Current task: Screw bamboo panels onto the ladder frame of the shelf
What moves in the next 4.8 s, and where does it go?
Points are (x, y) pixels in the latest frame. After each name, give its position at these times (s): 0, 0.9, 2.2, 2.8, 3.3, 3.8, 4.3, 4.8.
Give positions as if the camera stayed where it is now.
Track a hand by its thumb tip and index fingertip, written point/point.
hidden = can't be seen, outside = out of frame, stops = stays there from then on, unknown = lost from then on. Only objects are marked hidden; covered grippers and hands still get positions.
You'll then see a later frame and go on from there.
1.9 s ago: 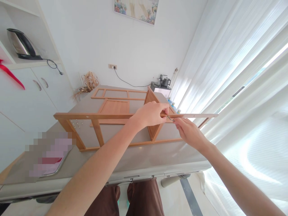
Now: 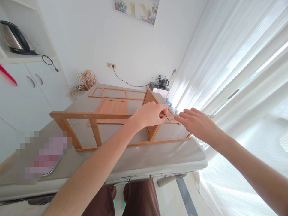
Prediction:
right hand: (188, 118)/(184, 125) (188, 114)/(183, 122) (180, 119)/(181, 125) (177, 122)/(177, 127) (179, 123)/(180, 128) (180, 121)/(179, 126) (189, 117)/(182, 122) (189, 118)/(184, 125)

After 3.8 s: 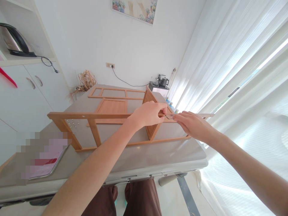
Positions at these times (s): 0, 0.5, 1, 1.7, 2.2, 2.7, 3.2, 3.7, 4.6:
right hand: (179, 120)/(178, 125) (188, 115)/(181, 121) (188, 117)/(183, 124) (188, 114)/(180, 121) (179, 120)/(178, 125) (183, 123)/(174, 120) (179, 124)/(174, 121) (180, 123)/(174, 120) (176, 126)/(171, 122)

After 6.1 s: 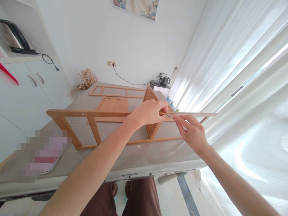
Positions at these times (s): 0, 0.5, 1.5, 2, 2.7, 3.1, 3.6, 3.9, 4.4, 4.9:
right hand: (179, 123)/(173, 119) (175, 125)/(171, 120) (174, 125)/(170, 121) (176, 124)/(171, 119) (181, 122)/(173, 118) (182, 121)/(173, 119) (174, 126)/(171, 122) (176, 125)/(171, 120) (178, 124)/(171, 120) (180, 124)/(173, 121)

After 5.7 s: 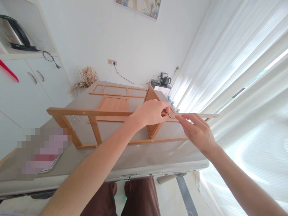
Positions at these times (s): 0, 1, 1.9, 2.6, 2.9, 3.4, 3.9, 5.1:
right hand: (185, 122)/(177, 118) (189, 121)/(176, 118) (175, 127)/(171, 124) (179, 124)/(173, 121) (181, 124)/(174, 122) (185, 123)/(175, 120) (180, 124)/(174, 122) (181, 125)/(174, 122)

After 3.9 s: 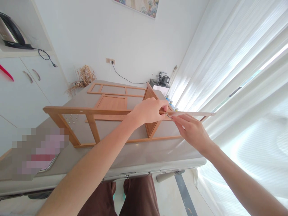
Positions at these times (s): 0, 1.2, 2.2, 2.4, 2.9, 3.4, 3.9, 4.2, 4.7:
right hand: (178, 122)/(171, 121) (178, 123)/(172, 121) (170, 124)/(168, 123) (170, 125)/(168, 122) (172, 125)/(170, 122) (174, 124)/(169, 121) (183, 119)/(173, 117) (175, 122)/(170, 120) (172, 124)/(170, 122)

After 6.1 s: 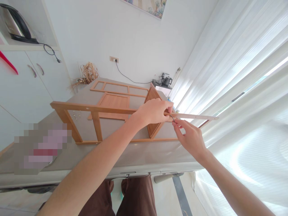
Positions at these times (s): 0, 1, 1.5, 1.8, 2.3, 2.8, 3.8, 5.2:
small metal hex key: (172, 118) (172, 117) (173, 117) (172, 117) (173, 116) (173, 117) (172, 117) (161, 133)
left hand: (171, 119)/(169, 115) (169, 117)/(169, 115) (168, 117)/(169, 115) (168, 117)/(169, 115) (168, 117)/(169, 115) (168, 117)/(169, 115) (168, 117)/(169, 115) (173, 113)/(169, 115)
right hand: (176, 125)/(173, 123) (183, 123)/(177, 122) (186, 122)/(179, 120) (187, 124)/(179, 121) (186, 123)/(177, 120) (191, 122)/(179, 119) (181, 124)/(175, 121) (163, 138)/(161, 137)

